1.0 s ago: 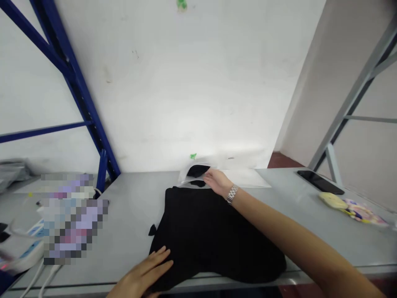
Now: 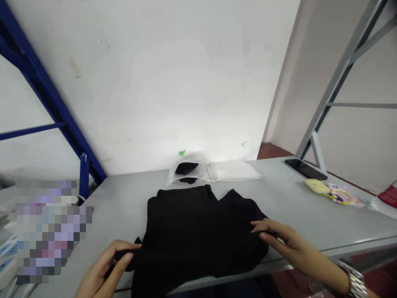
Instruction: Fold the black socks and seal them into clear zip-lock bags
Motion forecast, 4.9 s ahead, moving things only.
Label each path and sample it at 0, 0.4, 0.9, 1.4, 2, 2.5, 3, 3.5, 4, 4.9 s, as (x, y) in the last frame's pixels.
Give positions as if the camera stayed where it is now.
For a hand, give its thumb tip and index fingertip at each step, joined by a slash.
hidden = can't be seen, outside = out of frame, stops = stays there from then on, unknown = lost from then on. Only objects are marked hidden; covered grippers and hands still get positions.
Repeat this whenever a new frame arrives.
black sock: (198, 244) (199, 229) (204, 221) (213, 226) (218, 233) (167, 228) (173, 238) (173, 263) (177, 276) (225, 183)
left hand: (131, 252)/(133, 250) (147, 223)/(145, 228) (159, 205)/(159, 200) (135, 246)/(157, 233) (221, 288)/(204, 231) (116, 237)/(120, 218) (160, 259)/(163, 233) (148, 249)/(166, 247) (164, 253)/(180, 245) unknown
right hand: (261, 234)/(254, 235) (243, 208)/(246, 215) (240, 205)/(237, 198) (261, 225)/(260, 228) (264, 216)/(256, 209) (160, 216)/(158, 220) (182, 235)/(194, 229) outside (201, 287)/(180, 274) (236, 179)/(230, 173)

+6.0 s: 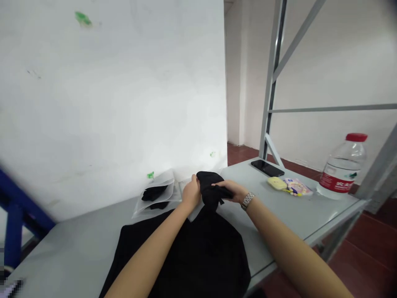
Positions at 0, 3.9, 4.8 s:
black sock: (211, 189) (154, 187) (154, 187)
black sock: hidden (171, 280) (171, 256)
clear zip-lock bag: (189, 189) (154, 188) (154, 188)
right hand: (212, 186)/(213, 187) (240, 287)/(225, 284) (214, 212)/(213, 213)

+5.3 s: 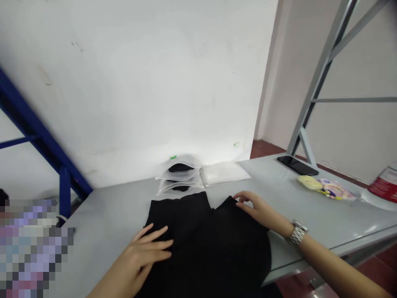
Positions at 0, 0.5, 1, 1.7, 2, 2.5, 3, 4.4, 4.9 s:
black sock: (202, 238) (204, 252) (202, 251) (190, 231) (194, 217) (196, 214) (190, 221) (249, 158) (249, 157)
left hand: (157, 257)/(174, 254) (164, 280)/(170, 252) (227, 287)/(220, 240) (169, 237)/(167, 225) (178, 237)/(178, 230) (191, 235)/(196, 224) (186, 222)/(187, 211) unknown
right hand: (239, 206)/(234, 199) (249, 203)/(239, 197) (215, 214)/(204, 207) (207, 233)/(219, 231) (214, 206)/(218, 206) (210, 206)/(198, 204) (202, 234)/(195, 209) (255, 158)/(253, 157) (258, 156)/(252, 153)

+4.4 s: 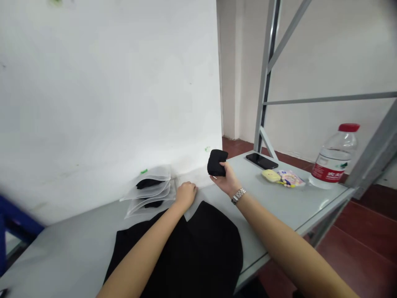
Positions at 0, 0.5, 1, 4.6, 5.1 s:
black sock: (217, 163) (216, 162) (213, 163) (144, 180) (148, 178)
clear zip-lock bag: (195, 180) (197, 180) (164, 276) (143, 178) (148, 177)
right hand: (220, 163)/(219, 162) (221, 160)/(217, 158) (216, 164)/(212, 161) (146, 183)/(140, 175) (165, 291)/(158, 279)

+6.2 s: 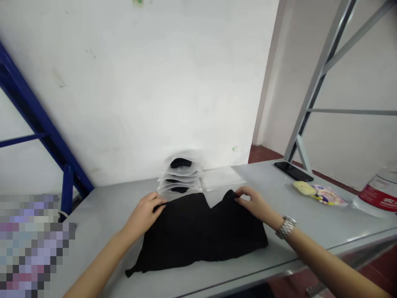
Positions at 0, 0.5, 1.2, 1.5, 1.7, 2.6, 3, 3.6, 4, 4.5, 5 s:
black sock: (202, 230) (206, 245) (183, 256) (186, 272) (191, 279) (215, 184) (218, 181) (252, 163) (238, 188) (223, 231) (212, 200)
clear zip-lock bag: (222, 178) (222, 178) (222, 178) (222, 178) (222, 178) (222, 178) (222, 178) (222, 175) (217, 209) (200, 197) (208, 198)
left hand: (165, 209)/(168, 209) (168, 289)/(175, 256) outside/(186, 252) unknown
right hand: (240, 201)/(237, 200) (262, 225)/(260, 214) (183, 236)/(192, 233) outside/(197, 254) outside/(192, 266) (216, 176)/(216, 170) (229, 180)/(224, 183) (250, 166)/(250, 165) (237, 185)/(232, 182) (222, 218)/(219, 217) (216, 202)/(212, 194)

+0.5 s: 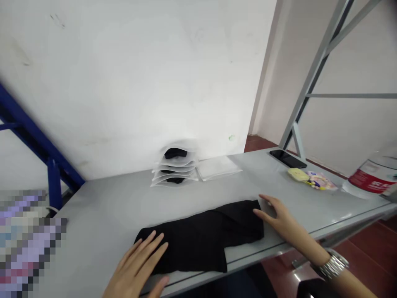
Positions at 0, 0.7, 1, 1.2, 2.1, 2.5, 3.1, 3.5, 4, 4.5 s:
black sock: (202, 236) (177, 249) (181, 265) (186, 271) (211, 173) (214, 171) (249, 152) (235, 177) (219, 221) (208, 190)
clear zip-lock bag: (218, 167) (218, 167) (218, 167) (218, 167) (218, 167) (218, 167) (218, 165) (213, 199) (195, 188) (204, 189)
left hand: (165, 278)/(171, 246) (186, 290)/(182, 242) unknown
right hand: (257, 211)/(255, 202) (179, 227)/(187, 223) (213, 293)/(193, 243) (209, 295)/(188, 254) (212, 166)/(211, 159) (225, 170)/(220, 172) (246, 155)/(247, 154) (234, 174)/(228, 171) (218, 208)/(215, 206) (212, 192)/(208, 184)

